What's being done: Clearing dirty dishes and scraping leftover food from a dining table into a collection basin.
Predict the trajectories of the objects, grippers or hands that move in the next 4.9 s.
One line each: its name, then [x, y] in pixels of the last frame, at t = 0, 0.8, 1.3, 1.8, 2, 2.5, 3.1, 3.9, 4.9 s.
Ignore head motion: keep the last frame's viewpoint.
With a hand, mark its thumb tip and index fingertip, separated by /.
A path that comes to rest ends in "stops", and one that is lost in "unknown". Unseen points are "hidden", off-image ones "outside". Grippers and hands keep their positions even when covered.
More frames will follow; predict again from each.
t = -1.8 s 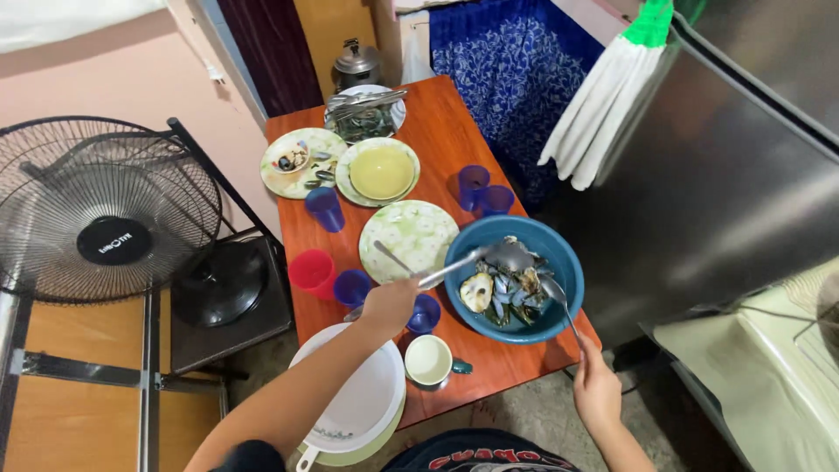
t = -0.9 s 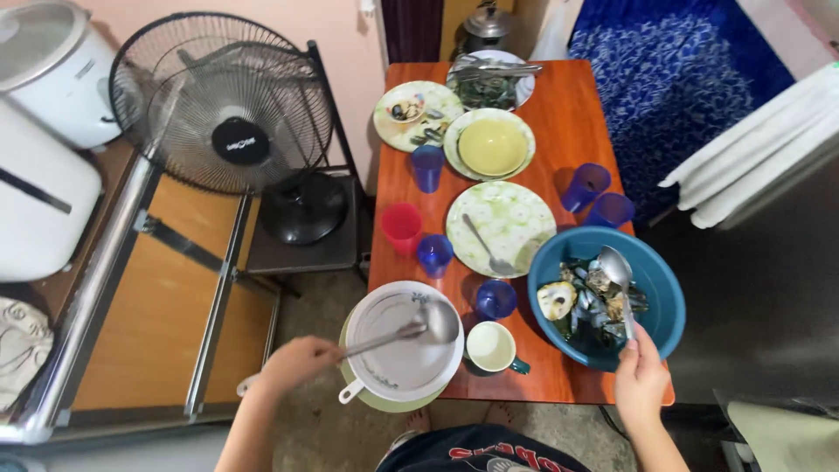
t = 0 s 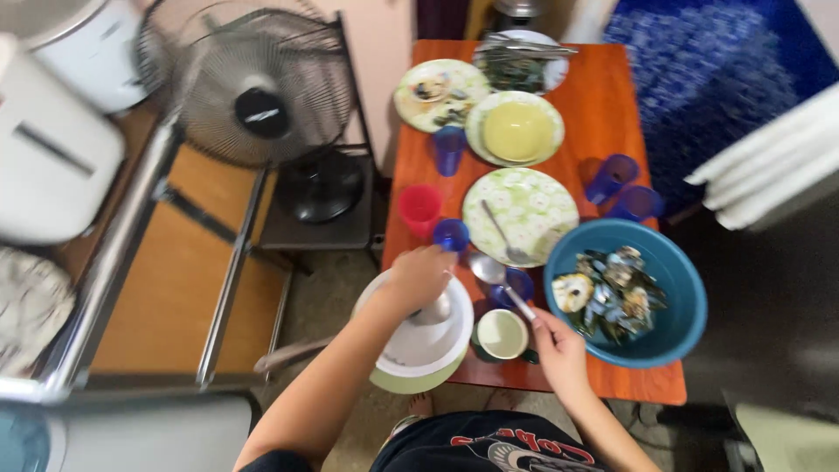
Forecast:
large metal serving spoon: [505, 286] [648, 324] [655, 340] [659, 340] [672, 327] [676, 296] [660, 307] [658, 304] [667, 312]
small metal spoon: [503, 235] [556, 239] [588, 242] [580, 243] [610, 261] [635, 268] [625, 275] [630, 266] [617, 264]
left hand: [448, 276]/[448, 268] [513, 215]/[514, 217] [562, 246]/[563, 244] [546, 247]/[549, 244] [579, 247]/[577, 248] [605, 262]/[600, 262] [593, 265]/[592, 259] [603, 267]/[602, 259] [585, 265]/[584, 257]
right hand: [534, 322]/[528, 312] [660, 383]/[658, 367] [653, 403]/[664, 377] [655, 406]/[671, 374] [676, 394]/[682, 363] [682, 359]/[689, 336] [644, 366]/[664, 338] [637, 368]/[652, 339] [651, 366]/[662, 343]

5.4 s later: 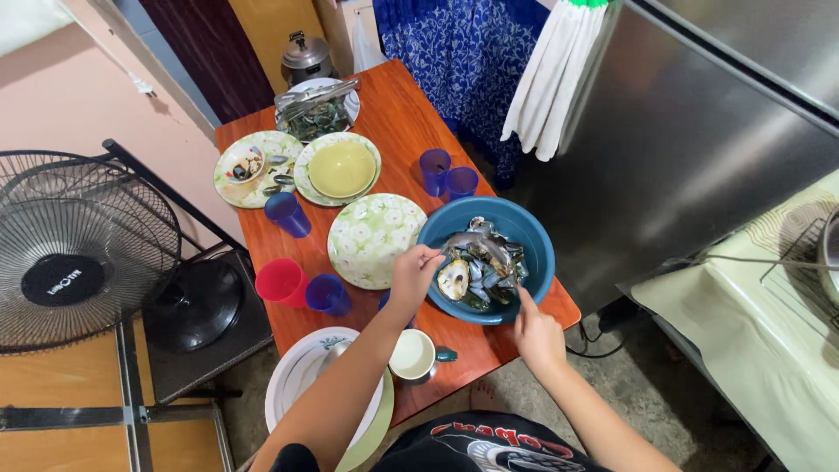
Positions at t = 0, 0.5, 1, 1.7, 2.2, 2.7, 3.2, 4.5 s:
large metal serving spoon: [506, 265] [488, 263] [505, 245] [495, 253] [508, 263] [472, 270] [523, 256] [388, 288]
small metal spoon: [450, 246] [450, 253] [455, 255] [451, 253] [447, 253] [443, 259] [450, 257] [344, 321]
left hand: [444, 257]/[440, 255] [441, 261]/[437, 258] [444, 264]/[441, 263] [441, 264]/[439, 263] [440, 263]/[436, 261] [440, 265]/[435, 262] [436, 266]/[434, 268] [343, 337]/[345, 339]
right hand: [521, 310]/[521, 284] [512, 315]/[508, 281] [519, 293]/[520, 270] [519, 305]/[518, 280] [516, 312]/[515, 286] [506, 320]/[499, 293] [536, 299]/[534, 277] [433, 322]/[420, 303]

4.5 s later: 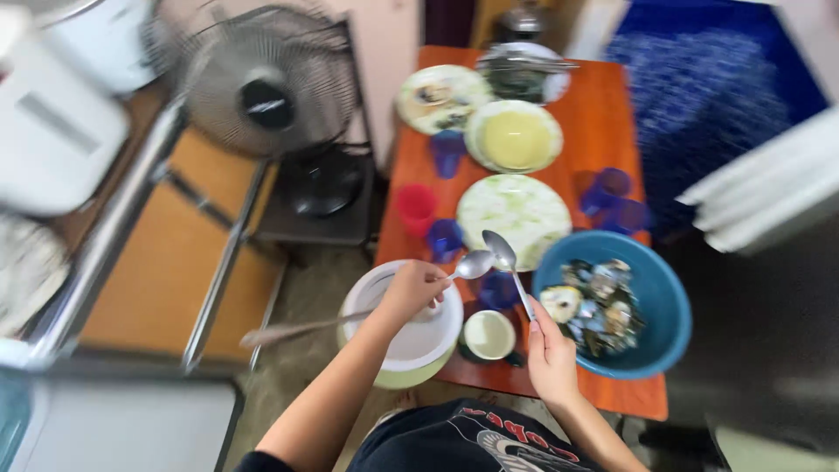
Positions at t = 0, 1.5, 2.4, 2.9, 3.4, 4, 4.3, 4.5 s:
large metal serving spoon: [511, 269] [627, 335] [619, 335] [629, 336] [658, 352] [669, 355] [722, 268] [664, 291]
small metal spoon: [459, 271] hidden [419, 321] [419, 321] [419, 321] hidden hidden hidden
green floral plate: [513, 220] [513, 220] [518, 230] [534, 191] [595, 216] [715, 265] [677, 278] [665, 271]
left hand: [447, 283]/[445, 286] [465, 226]/[463, 224] [461, 215]/[467, 208] [474, 176]/[481, 165] [531, 186]/[543, 180] [622, 213]/[645, 201] [601, 224]/[610, 209] [593, 221]/[600, 207]
right hand: [535, 325]/[532, 301] [632, 397]/[635, 377] [627, 393]/[629, 373] [635, 395]/[635, 376] [652, 414]/[658, 394] [675, 427]/[687, 399] [767, 330]/[748, 288] [727, 303]/[681, 287]

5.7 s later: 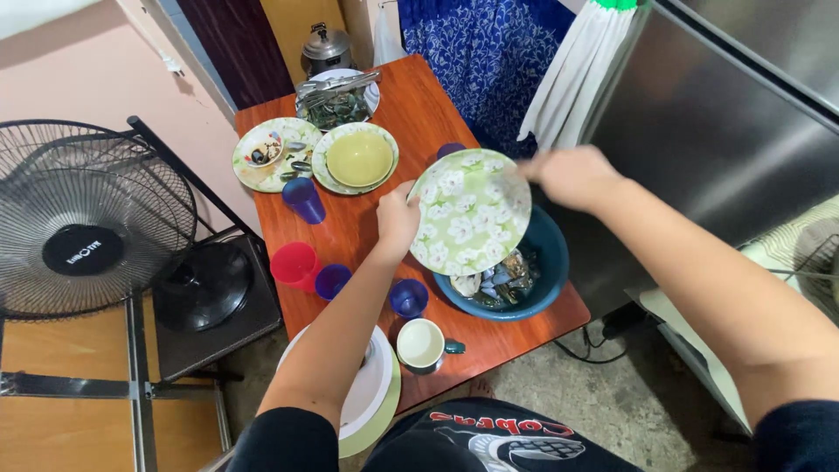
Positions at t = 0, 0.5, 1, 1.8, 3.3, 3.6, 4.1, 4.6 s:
large metal serving spoon: [505, 173] [519, 163] [530, 200] [471, 235] [558, 201] [515, 180] [393, 219] [453, 258]
green floral plate: [468, 212] [464, 211] [466, 201] [467, 200] [453, 190] [410, 200] [342, 323] [381, 347]
left hand: [419, 196]/[417, 181] [415, 197]/[413, 182] [415, 191]/[413, 177] [415, 191]/[410, 174] [399, 213]/[394, 204] [355, 238]/[356, 229] [283, 367]/[283, 355] [249, 428]/[255, 438]
right hand: [544, 184]/[504, 192] [581, 200]/[548, 180] [581, 213]/[546, 200] [530, 212]/[498, 218] [591, 244]/[582, 223] [544, 232]/[534, 226] [397, 299]/[400, 288] [438, 341]/[439, 326]

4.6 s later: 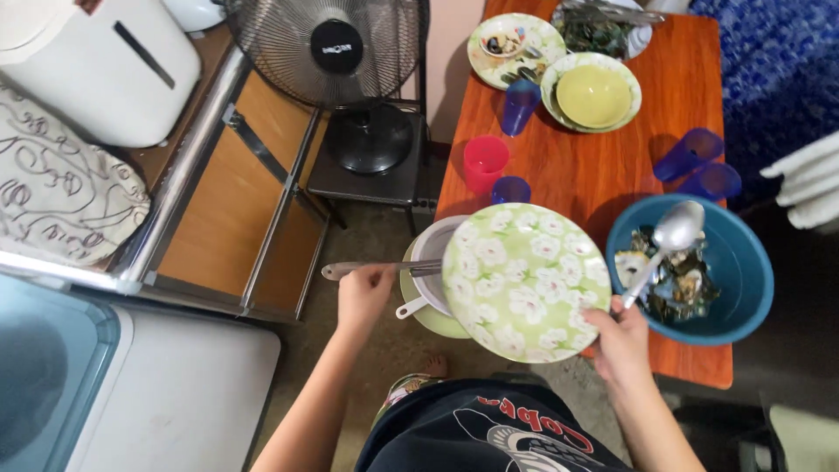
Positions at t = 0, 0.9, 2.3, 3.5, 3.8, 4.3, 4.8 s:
long metal ladle: [409, 266] [409, 266] [404, 229] [438, 223] [448, 237] stops
large metal serving spoon: [661, 252] [644, 357] [548, 382] [559, 338] [614, 351] [718, 173] [719, 113]
green floral plate: [526, 282] [512, 374] [445, 347] hidden hidden hidden hidden
white bowl with handle: [439, 266] [439, 266] [461, 256] [483, 252] [479, 264] stops
plain green plate: [437, 319] [437, 319] [442, 300] [457, 294] [459, 318] stops
left hand: [392, 269]/[388, 279] [425, 328]/[428, 319] [406, 283]/[413, 265] [428, 270]/[420, 267] [429, 281]/[417, 275] [573, 187]/[549, 193] [560, 110]/[554, 112]
right hand: [585, 313]/[594, 301] [572, 410]/[584, 406] [470, 387]/[486, 387] [520, 325]/[510, 318] [562, 338]/[542, 329] [673, 207]/[649, 222] [712, 148]/[704, 163]

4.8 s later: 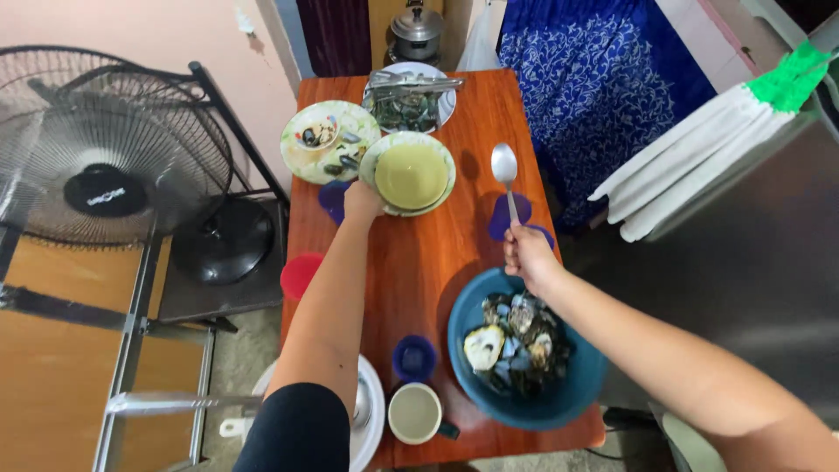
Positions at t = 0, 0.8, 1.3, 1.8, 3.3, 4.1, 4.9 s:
large metal serving spoon: [507, 186] [544, 231] [531, 315] [570, 310] [573, 353] [581, 372] [555, 347]
yellow bowl: [410, 174] [433, 177] [513, 278] [546, 311] [544, 303] [506, 310] [544, 315]
left hand: [379, 197]/[376, 199] [396, 176]/[402, 163] [488, 263]/[507, 243] [508, 296]/[538, 276] [509, 289]/[535, 268] [465, 304]/[483, 286] [519, 295]/[539, 276]
right hand: [514, 220]/[512, 238] [559, 277]/[550, 270] [590, 375]/[559, 327] [625, 359]/[587, 319] [622, 373]/[610, 363] [633, 423]/[631, 410] [625, 378]/[615, 361]

